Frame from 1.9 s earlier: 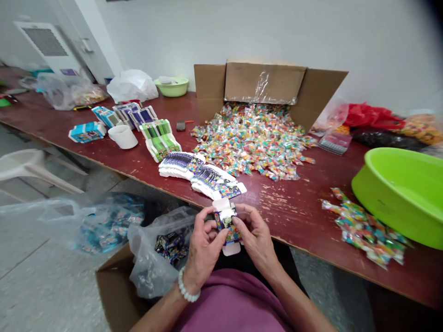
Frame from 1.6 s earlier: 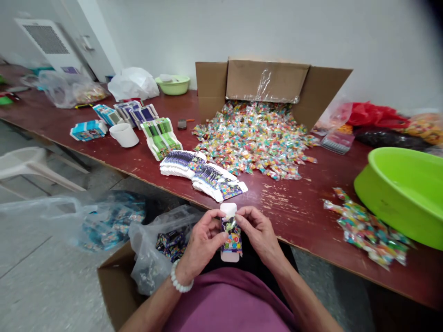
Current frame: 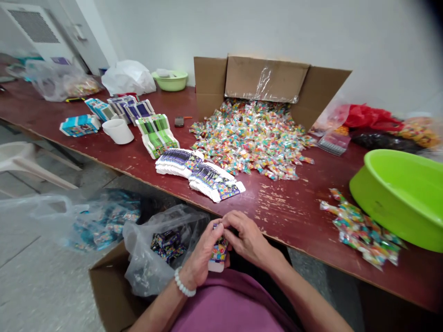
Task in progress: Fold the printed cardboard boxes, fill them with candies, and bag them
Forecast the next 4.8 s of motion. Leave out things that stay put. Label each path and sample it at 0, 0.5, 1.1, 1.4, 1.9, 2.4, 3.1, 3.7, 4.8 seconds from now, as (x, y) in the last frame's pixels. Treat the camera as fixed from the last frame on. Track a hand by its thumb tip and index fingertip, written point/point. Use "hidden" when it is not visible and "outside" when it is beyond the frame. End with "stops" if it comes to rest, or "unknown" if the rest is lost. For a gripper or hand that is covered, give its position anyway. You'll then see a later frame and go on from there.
purple printed candy box: (219, 250) (203, 261) (219, 227) (225, 236) (223, 242) (218, 242) (217, 246) (215, 245) hidden
purple printed candy box: (228, 190) (228, 190) (228, 190) (228, 190) (228, 190) (228, 190) (228, 190) (228, 190) (224, 209)
clear packet of colorful candy: hidden (255, 158) (239, 206) (236, 221) (236, 227) hidden hidden hidden hidden
left hand: (220, 224)/(228, 221) (201, 264)/(199, 255) (227, 230)/(230, 219) (230, 242)/(237, 225) (230, 252)/(237, 232) (218, 216)/(230, 230) (216, 214)/(230, 220) (218, 221)/(228, 221) (209, 204)/(213, 198)
right hand: (221, 229)/(219, 233) (255, 155)/(250, 156) (244, 199)/(242, 198) (241, 212)/(237, 212) (242, 215)/(243, 209) (238, 217)/(238, 214) (221, 229)/(223, 231) (213, 254)/(214, 233) (238, 200)/(237, 204)

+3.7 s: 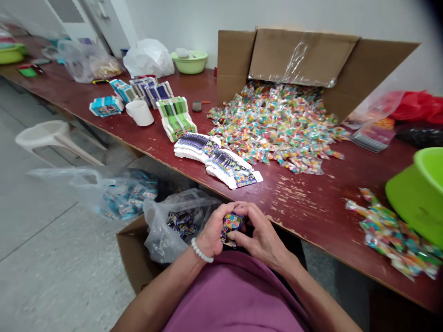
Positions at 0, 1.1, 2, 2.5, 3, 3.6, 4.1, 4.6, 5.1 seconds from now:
purple printed candy box: (244, 179) (241, 194) (238, 213) (239, 223) (237, 218) (241, 221) (238, 225) (235, 226) (234, 230)
left hand: (235, 205)/(245, 206) (229, 187)/(232, 182) (251, 224)/(257, 231) (259, 238)/(257, 230) (256, 219)/(251, 223) (244, 214)/(241, 202) (244, 207)/(238, 199) (234, 196)/(249, 208) (236, 199)/(247, 207)
right hand: (229, 234)/(231, 215) (258, 186)/(256, 190) (247, 206)/(254, 185) (249, 220)/(251, 220) (249, 207)/(248, 213) (252, 203)/(250, 206) (249, 207)/(249, 209) (242, 208)/(242, 208) (241, 216)/(239, 216)

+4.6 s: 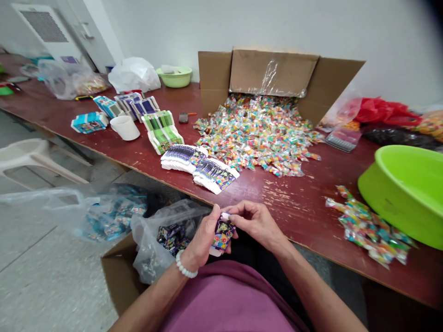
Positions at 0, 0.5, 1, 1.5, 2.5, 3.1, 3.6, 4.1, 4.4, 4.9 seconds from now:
purple printed candy box: (222, 235) (223, 239) (213, 247) (202, 241) (220, 222) (218, 231) (217, 238) (217, 237) (214, 239) hidden
clear packet of colorful candy: hidden hidden hidden (258, 163) (232, 211) hidden hidden hidden hidden hidden
left hand: (219, 206)/(236, 216) (221, 208)/(234, 215) (216, 233)/(216, 235) (204, 243)/(204, 235) (226, 228)/(231, 217) (221, 210)/(230, 218) (215, 205)/(230, 216) (216, 208)/(231, 214) (217, 215)/(225, 208) (184, 214)/(185, 209)
right hand: (226, 217)/(227, 217) (228, 225)/(226, 225) (248, 156)/(244, 144) (260, 160)/(258, 162) (237, 209)/(231, 210) (231, 213)/(230, 209) (226, 220)/(220, 223) (222, 219)/(223, 223) (215, 232)/(215, 226) (227, 180)/(238, 175)

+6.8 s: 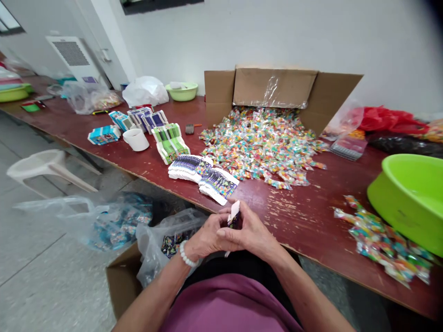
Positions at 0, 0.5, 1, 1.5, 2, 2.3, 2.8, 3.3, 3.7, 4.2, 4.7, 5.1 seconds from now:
purple printed candy box: (234, 224) (230, 225) (231, 229) (230, 235) (233, 242) (231, 246) (229, 244) (236, 230) (236, 227) (236, 245) (232, 251) (232, 250)
left hand: (246, 248)/(243, 232) (243, 234)/(243, 234) (241, 256)/(239, 245) (239, 263)/(239, 259) (245, 267)/(242, 265) (240, 274)/(242, 256) (246, 261)/(242, 256) (238, 231)/(234, 224) (237, 231)/(226, 208) (238, 236)/(237, 228) (228, 223)/(242, 235) (228, 224)/(245, 247)
right hand: (218, 232)/(225, 203) (231, 219)/(237, 200) (236, 231)/(232, 217) (237, 234)/(232, 221) (241, 235)/(242, 233) (241, 238)/(244, 244) (237, 238)/(242, 239) (244, 218)/(243, 221) (244, 222)/(243, 212) (241, 226)/(239, 218) (240, 229)/(238, 234) (234, 229)/(236, 233)

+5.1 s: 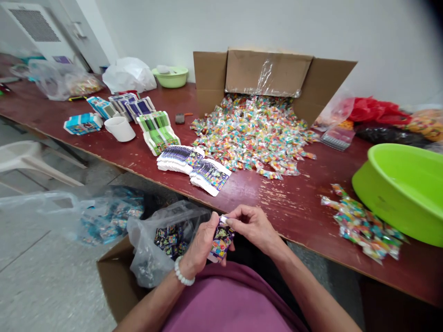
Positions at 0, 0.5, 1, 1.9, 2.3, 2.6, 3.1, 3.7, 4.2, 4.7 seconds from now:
purple printed candy box: (221, 241) (220, 243) (211, 256) (222, 234) (225, 242) (223, 244) (223, 247) (220, 244) (212, 240) hidden
clear packet of colorful candy: hidden hidden (268, 174) (238, 216) (230, 226) hidden hidden hidden hidden hidden
left hand: (218, 215)/(235, 237) (217, 215)/(233, 218) (215, 235)/(219, 235) (230, 238)/(233, 227) (236, 247)/(240, 227) (232, 234)/(236, 227) (226, 223)/(233, 226) (217, 212)/(234, 216) (211, 218)/(220, 211) (164, 215)/(168, 213)
right hand: (224, 220)/(226, 224) (226, 230)/(218, 229) (274, 179)/(270, 170) (242, 209)/(239, 205) (233, 221)/(231, 227) (235, 223)/(233, 227) (228, 228)/(230, 230) (224, 225)/(229, 231) (210, 256)/(211, 220) (221, 185)/(227, 171)

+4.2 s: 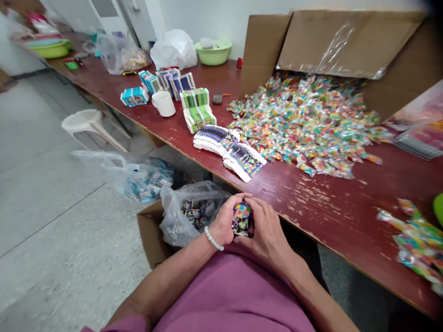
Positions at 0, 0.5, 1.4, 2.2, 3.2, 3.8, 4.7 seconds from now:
purple printed candy box: (253, 166) (253, 166) (250, 163) (254, 164) (251, 156) (260, 186) (258, 194)
left hand: (243, 199)/(252, 195) (196, 187)/(199, 186) (242, 175)/(237, 163) (243, 175)/(240, 164) (246, 161)/(241, 166) (271, 212)/(272, 200) (260, 194)/(246, 174)
right hand: (237, 233)/(243, 201) (255, 170)/(264, 157) (249, 166)/(261, 161) (268, 158)/(266, 160) unknown

